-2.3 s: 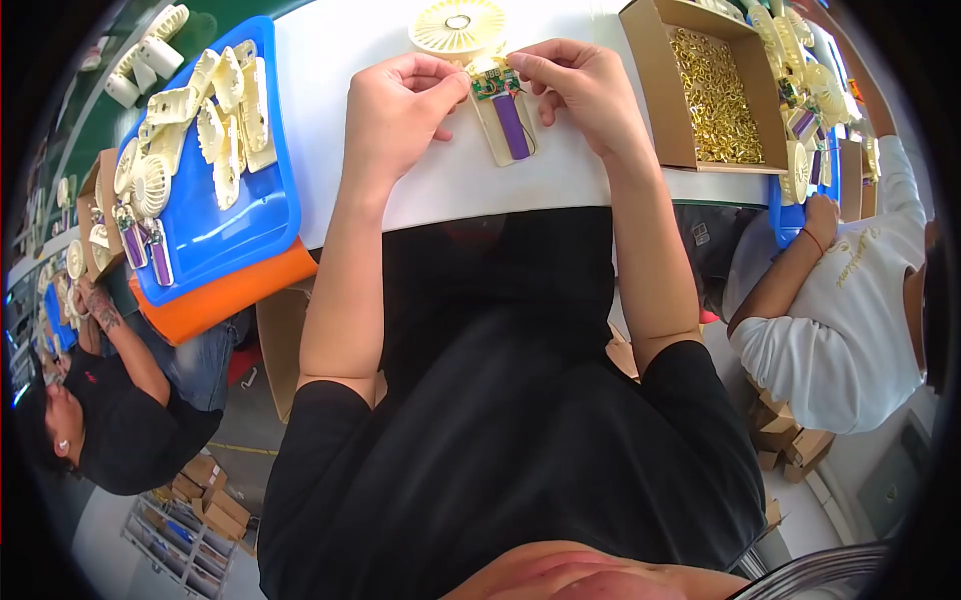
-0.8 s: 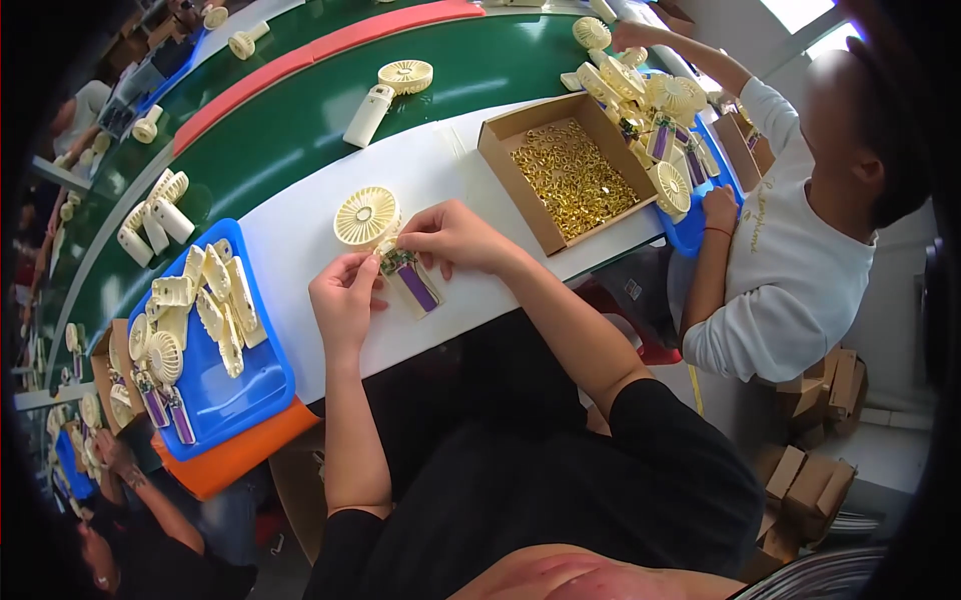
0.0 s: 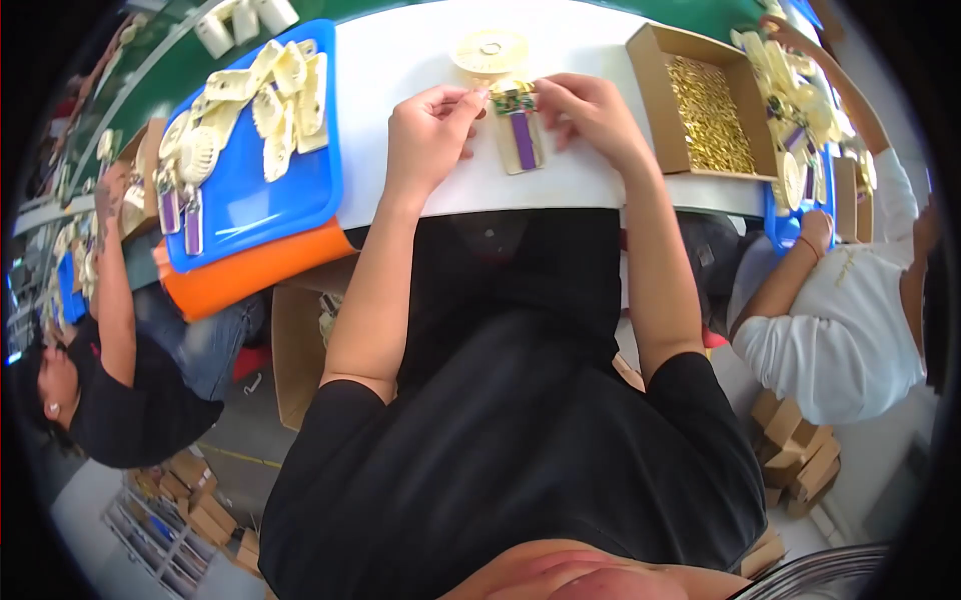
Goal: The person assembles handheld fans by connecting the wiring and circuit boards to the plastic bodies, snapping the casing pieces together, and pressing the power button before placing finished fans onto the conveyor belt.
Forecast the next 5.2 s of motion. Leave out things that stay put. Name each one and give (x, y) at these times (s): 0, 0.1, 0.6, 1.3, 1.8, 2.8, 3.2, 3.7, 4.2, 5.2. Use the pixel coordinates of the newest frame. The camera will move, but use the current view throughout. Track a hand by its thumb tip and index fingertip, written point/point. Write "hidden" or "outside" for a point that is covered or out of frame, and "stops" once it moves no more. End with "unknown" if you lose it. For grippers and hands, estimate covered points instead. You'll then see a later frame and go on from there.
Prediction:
cream handheld fan with circuit board and purple battery: (509, 99) (518, 100) (518, 100) (518, 100) (524, 107) (533, 109) stops
cream plastic fan handle cover: (267, 109) (267, 109) (274, 117) (554, 152) (593, 130) (570, 97) stops
left hand: (481, 95)/(481, 101) (444, 126)/(450, 129) (284, 111)/(270, 106) (531, 219)/(520, 188) (508, 105)/(508, 104) (546, 131)/(545, 130) stops
right hand: (536, 93)/(529, 100) (575, 99)/(561, 104) (588, 111)/(576, 113) (568, 156)/(540, 124) (592, 129)/(591, 116) (557, 122)/(575, 106) (555, 120)/(566, 117) (556, 126)/(561, 128) (556, 124)/(559, 129) (566, 128)/(566, 118)

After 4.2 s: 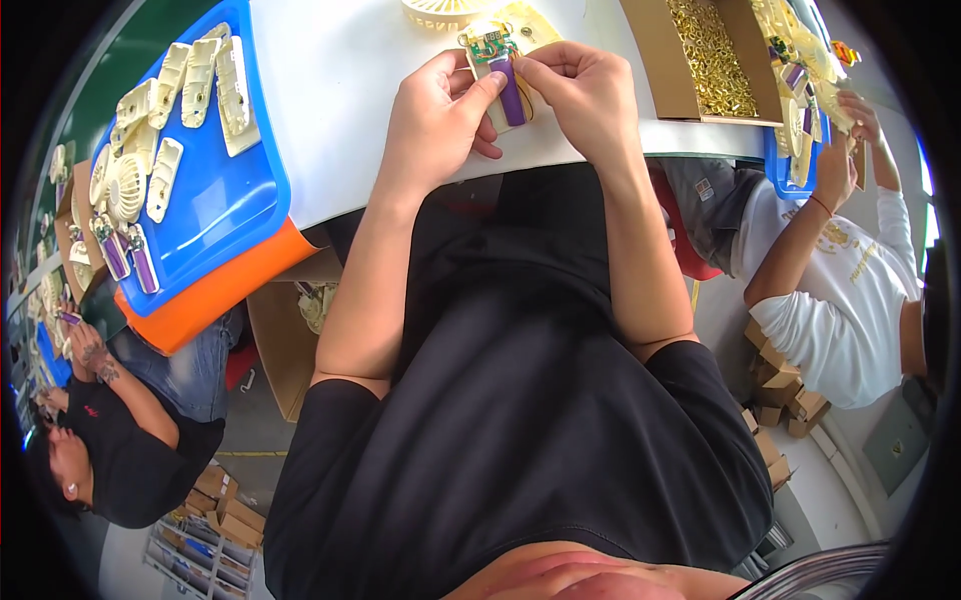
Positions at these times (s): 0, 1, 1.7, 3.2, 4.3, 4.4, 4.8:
cream handheld fan with circuit board and purple battery: (488, 48) (485, 50) (474, 52) (455, 55) (470, 57) stops
cream plastic fan handle cover: (532, 27) (532, 27) (532, 27) (541, 94) (539, 82) (529, 83) (512, 71)
right hand: (517, 61)/(521, 66) (531, 65)/(529, 54) (527, 85)/(515, 74) (550, 82)/(556, 46) (553, 87)/(539, 49) (527, 96)/(533, 53) (507, 97)/(528, 51)

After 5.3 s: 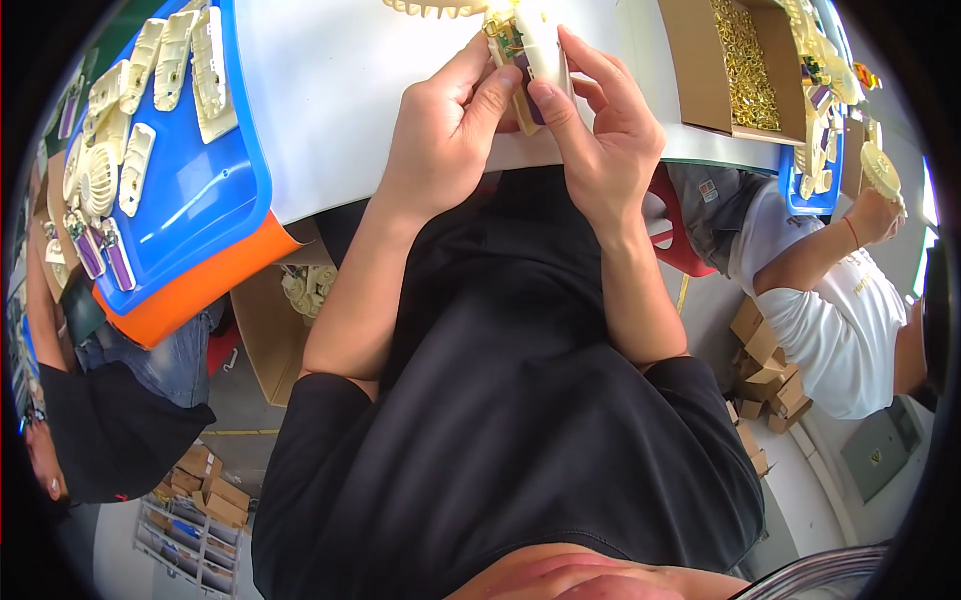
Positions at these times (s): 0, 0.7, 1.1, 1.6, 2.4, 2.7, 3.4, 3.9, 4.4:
cream handheld fan with circuit board and purple battery: (506, 42) (502, 47) (506, 45) (482, 39) (443, 42) (460, 51) (485, 64) (517, 110) (497, 165)
cream plastic fan handle cover: (544, 54) (537, 57) (535, 56) (521, 57) (466, 111) (475, 126) (527, 120) (553, 161) (555, 187)
left hand: (512, 69)/(531, 42) (503, 73)/(511, 34) (508, 79)/(513, 33) (498, 75)/(519, 40) (459, 101)/(479, 44) (476, 110)/(486, 53) (543, 132)/(518, 47) (573, 207)/(570, 76) (633, 226)/(626, 83)
right hand: (536, 86)/(559, 32) (527, 89)/(560, 33) (522, 88)/(561, 32) (515, 86)/(545, 33) (473, 141)/(492, 94) (482, 156)/(507, 101) (598, 88)/(516, 99) (645, 65)/(531, 108) (633, 77)/(525, 137)

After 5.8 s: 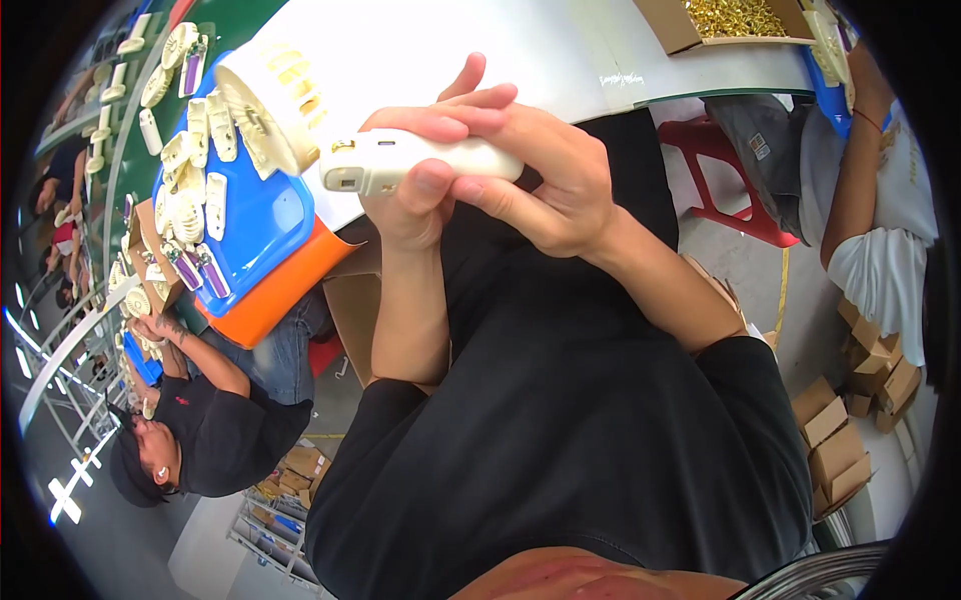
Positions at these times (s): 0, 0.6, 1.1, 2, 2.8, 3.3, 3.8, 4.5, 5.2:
cream handheld fan with circuit board and purple battery: (348, 147) (427, 31) (503, 36) (597, 8) (536, 28) (545, 35) (561, 37) (606, 52) (614, 51)
cream plastic fan handle cover: (413, 171) (487, 61) (514, 90) (579, 74) (521, 94) (533, 106) (544, 111) (588, 122) (586, 124)
left hand: (439, 178)/(460, 124) (479, 71)/(506, 24) (528, 110)/(568, 109) (570, 118)/(556, 86) (509, 133)/(522, 91) (532, 160)/(536, 107) (541, 165)/(544, 117) (573, 162)/(564, 124) (601, 144)/(565, 114)
right hand: (459, 186)/(464, 129) (550, 71)/(487, 93) (510, 92)/(451, 89) (637, 50)/(527, 21) (548, 72)/(484, 51) (568, 93)/(504, 55) (582, 102)/(514, 59) (684, 80)/(552, 41) (623, 63)/(556, 97)

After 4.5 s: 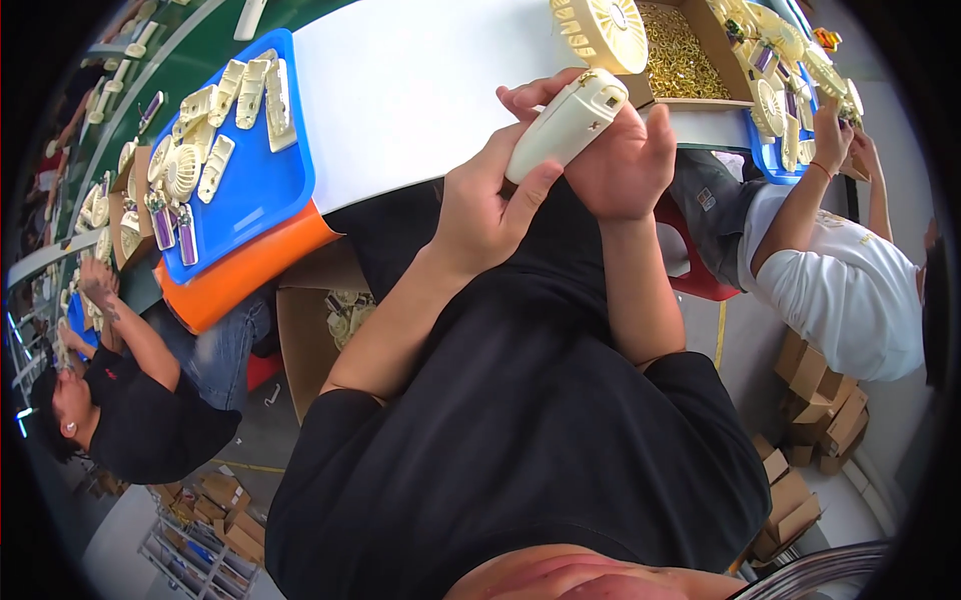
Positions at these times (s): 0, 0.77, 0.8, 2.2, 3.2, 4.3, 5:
cream handheld fan with circuit board and purple battery: (586, 84) (588, 85) (578, 80) (555, 64) (566, 70) (508, 40) (561, 69)
cream plastic fan handle cover: (565, 132) (564, 138) (559, 129) (542, 106) (550, 124) (488, 68) (539, 132)
left hand: (550, 160)/(544, 140) (570, 158)/(545, 133) (569, 154)/(543, 129) (551, 140)/(524, 77) (562, 151)/(528, 142) (462, 64)/(528, 126) (544, 152)/(518, 136)
right hand: (636, 102)/(550, 71) (596, 88)/(543, 114) (597, 84)/(539, 112) (629, 63)/(527, 77) (602, 96)/(542, 70) (539, 24)/(451, 56) (573, 96)/(535, 95)

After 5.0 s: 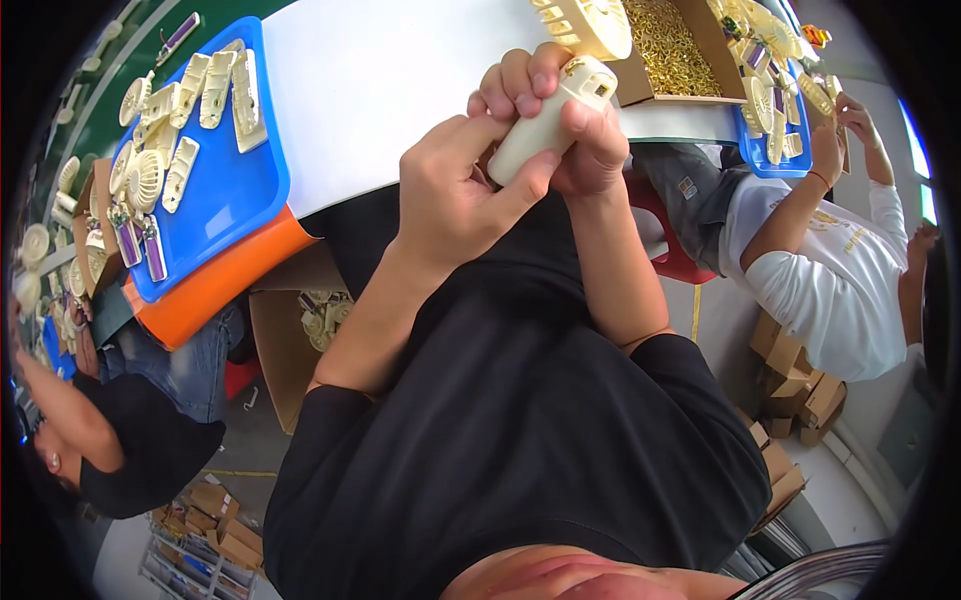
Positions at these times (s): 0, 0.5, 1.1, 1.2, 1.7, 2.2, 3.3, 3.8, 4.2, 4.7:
cream handheld fan with circuit board and purple battery: (577, 72) (585, 76) (558, 66) (535, 42) outside outside hidden hidden hidden hidden
cream plastic fan handle cover: (544, 135) (544, 124) (545, 111) (524, 87) outside outside hidden hidden hidden hidden
left hand: (546, 156)/(515, 136) (554, 159)/(536, 132) (551, 129)/(530, 73) (530, 99)/(499, 46) (493, 74)/(491, 59) (482, 84)/(484, 82) unknown
right hand: (590, 104)/(544, 97) (534, 130)/(539, 122) (648, 99)/(509, 54) (583, 80)/(512, 47) outside outside outside (468, 96)/(463, 85) (509, 134)/(500, 118) (657, 339)/(659, 339)

